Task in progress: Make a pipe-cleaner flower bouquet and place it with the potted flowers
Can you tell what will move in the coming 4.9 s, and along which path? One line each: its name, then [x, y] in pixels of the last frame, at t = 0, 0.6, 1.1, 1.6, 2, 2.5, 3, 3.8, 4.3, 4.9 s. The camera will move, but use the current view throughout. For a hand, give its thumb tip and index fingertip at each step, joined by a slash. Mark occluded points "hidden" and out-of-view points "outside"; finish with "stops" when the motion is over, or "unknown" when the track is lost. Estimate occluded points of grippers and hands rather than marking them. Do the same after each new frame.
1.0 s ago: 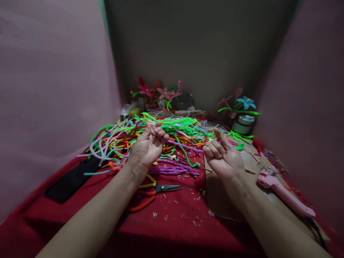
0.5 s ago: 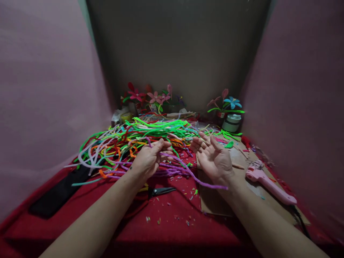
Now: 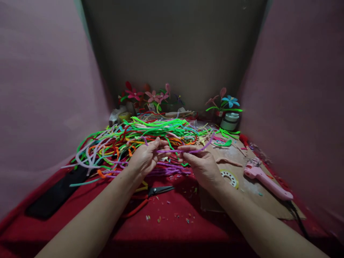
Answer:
purple pipe cleaner: [177, 151] [179, 155] [174, 145] [170, 144] [171, 145] [169, 146] [176, 144] [175, 143] [172, 148] [174, 149]
left hand: [160, 139]/[167, 143] [179, 152]/[179, 153] [184, 155]/[184, 151] [178, 150]/[178, 151] [177, 149]/[176, 151] [176, 149]/[172, 155] [183, 156]/[179, 162] [182, 153]/[175, 161] [178, 151]/[175, 156] [181, 152]/[177, 158]
right hand: [183, 156]/[182, 149] [183, 153]/[179, 146] [179, 159]/[176, 167] [182, 153]/[182, 157] [180, 160]/[181, 160] [173, 166]/[178, 171] [179, 159]/[182, 166] [179, 159]/[181, 164] [178, 162]/[178, 167] [180, 160]/[182, 163]

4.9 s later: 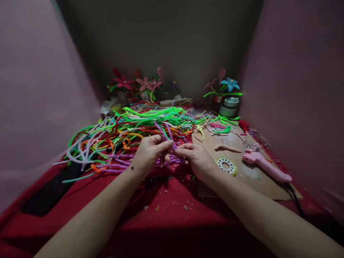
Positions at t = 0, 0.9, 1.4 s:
purple pipe cleaner: [169, 139] [166, 145] [158, 161]
left hand: [175, 142]/[173, 148] [174, 157]/[171, 162] [174, 154]/[176, 153]
right hand: [175, 150]/[178, 153] [177, 157]/[174, 164] [176, 155]/[175, 158]

